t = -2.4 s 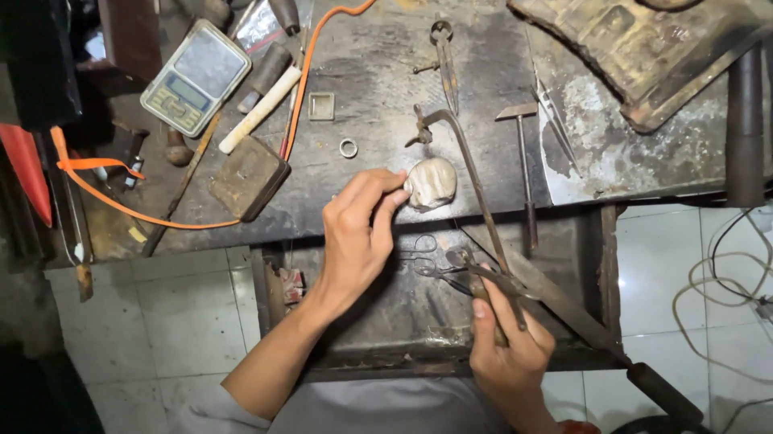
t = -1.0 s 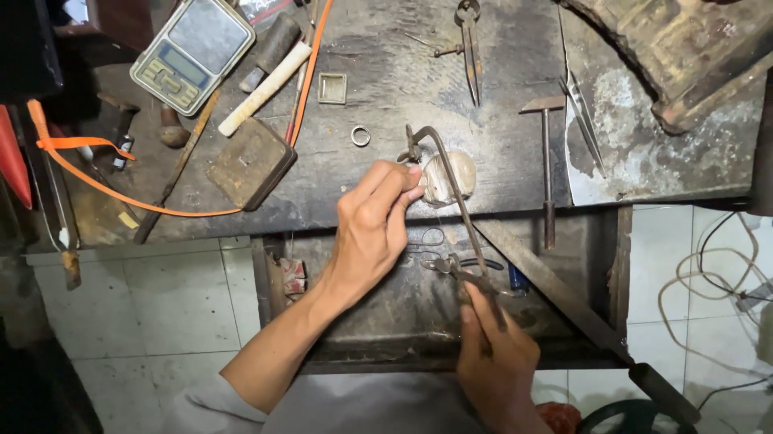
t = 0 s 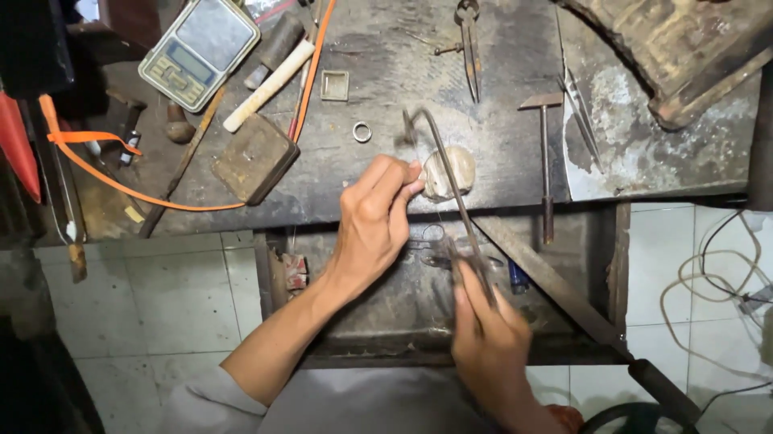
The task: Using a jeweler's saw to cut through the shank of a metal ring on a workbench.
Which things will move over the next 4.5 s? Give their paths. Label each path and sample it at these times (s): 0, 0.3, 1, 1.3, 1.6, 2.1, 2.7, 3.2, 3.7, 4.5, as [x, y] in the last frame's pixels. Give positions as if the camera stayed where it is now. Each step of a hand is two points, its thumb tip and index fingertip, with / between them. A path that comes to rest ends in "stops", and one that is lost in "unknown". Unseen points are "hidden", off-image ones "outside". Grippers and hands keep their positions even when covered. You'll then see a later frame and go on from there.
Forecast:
jeweler's saw with wooden handle: [464, 215] [463, 217] [457, 192] [457, 196] [458, 204] [453, 211] [453, 204] [514, 206] [542, 123] [548, 137]
silver ring: [420, 172] [420, 170] [420, 171] [420, 171] [420, 171] [421, 170] [421, 172] [420, 170] [428, 193] [445, 201]
left hand: [409, 180]/[414, 188] [408, 177]/[416, 183] [411, 175]/[413, 189] [407, 175]/[411, 191] [410, 174]/[409, 194] [411, 175]/[410, 193] [411, 176]/[408, 193] [412, 176]/[415, 182] [429, 206]/[427, 176] [442, 217]/[436, 174]
right hand: [462, 290]/[462, 264] [462, 297]/[464, 274] [449, 266]/[452, 240] [451, 275]/[454, 249] [456, 282]/[454, 258] [448, 286]/[450, 261] [446, 279]/[448, 254] [470, 283]/[475, 268] [448, 203]/[466, 164] [448, 211]/[474, 170]

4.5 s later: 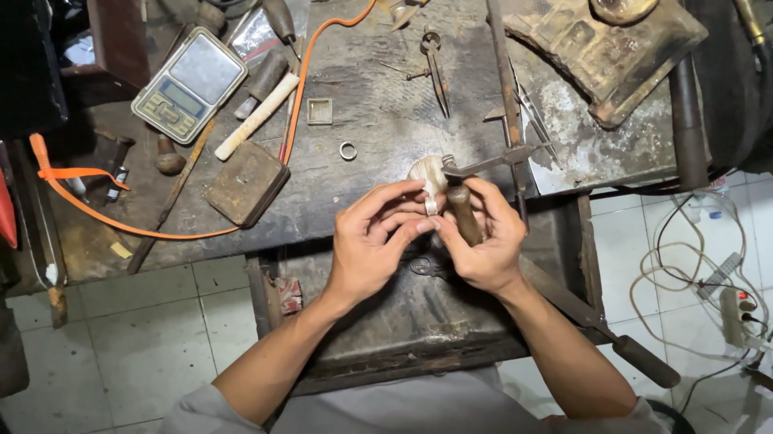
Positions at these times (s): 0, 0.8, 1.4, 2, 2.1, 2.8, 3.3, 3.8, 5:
jeweler's saw with wooden handle: [512, 142] [521, 142] [519, 140] [522, 140] [524, 141] [531, 143] [525, 138] stops
silver ring: [431, 206] [434, 210] [429, 208] [432, 209] [432, 209] [430, 216] [432, 225] [429, 222] [425, 211]
left hand: [430, 220]/[421, 183] [433, 220]/[418, 178] [428, 218]/[412, 174] [430, 219]/[415, 175] [431, 219]/[416, 174] [432, 227]/[426, 202] [446, 237]/[426, 230] [439, 236]/[425, 209] [419, 205]/[433, 192]
right hand: [435, 216]/[454, 177] [438, 223]/[463, 178] [444, 219]/[466, 178] [443, 222]/[469, 178] [445, 222]/[469, 178] [444, 223]/[471, 178] [447, 221]/[471, 174] [449, 222]/[472, 182] [434, 228]/[469, 176]

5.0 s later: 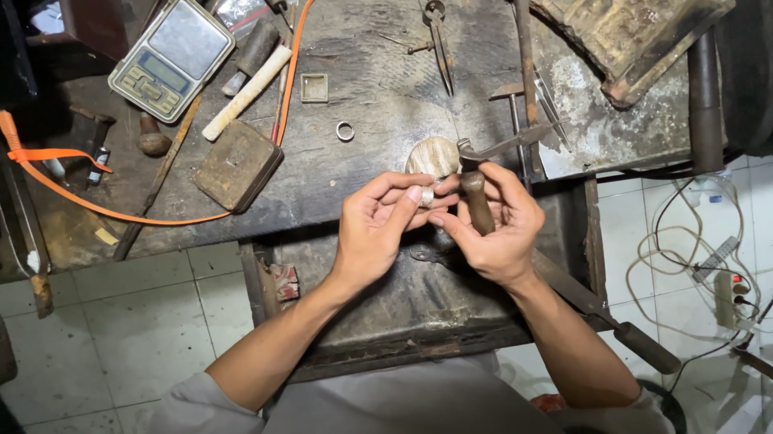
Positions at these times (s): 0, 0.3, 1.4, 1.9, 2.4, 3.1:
jeweler's saw with wooden handle: [531, 123] [530, 122] [537, 121] [549, 116] [524, 94] [502, 101]
silver ring: [426, 197] [428, 196] [435, 197] [393, 180] [381, 169] [381, 169]
left hand: [420, 190]/[435, 176] [420, 191]/[433, 180] [432, 194]/[442, 186] [399, 187]/[395, 169] [302, 165]/[267, 124] [259, 105]/[242, 92]
right hand: [436, 214]/[474, 159] [435, 215]/[472, 161] [446, 210]/[481, 157] [453, 200]/[486, 156] [434, 207]/[468, 164] [436, 205]/[455, 177]

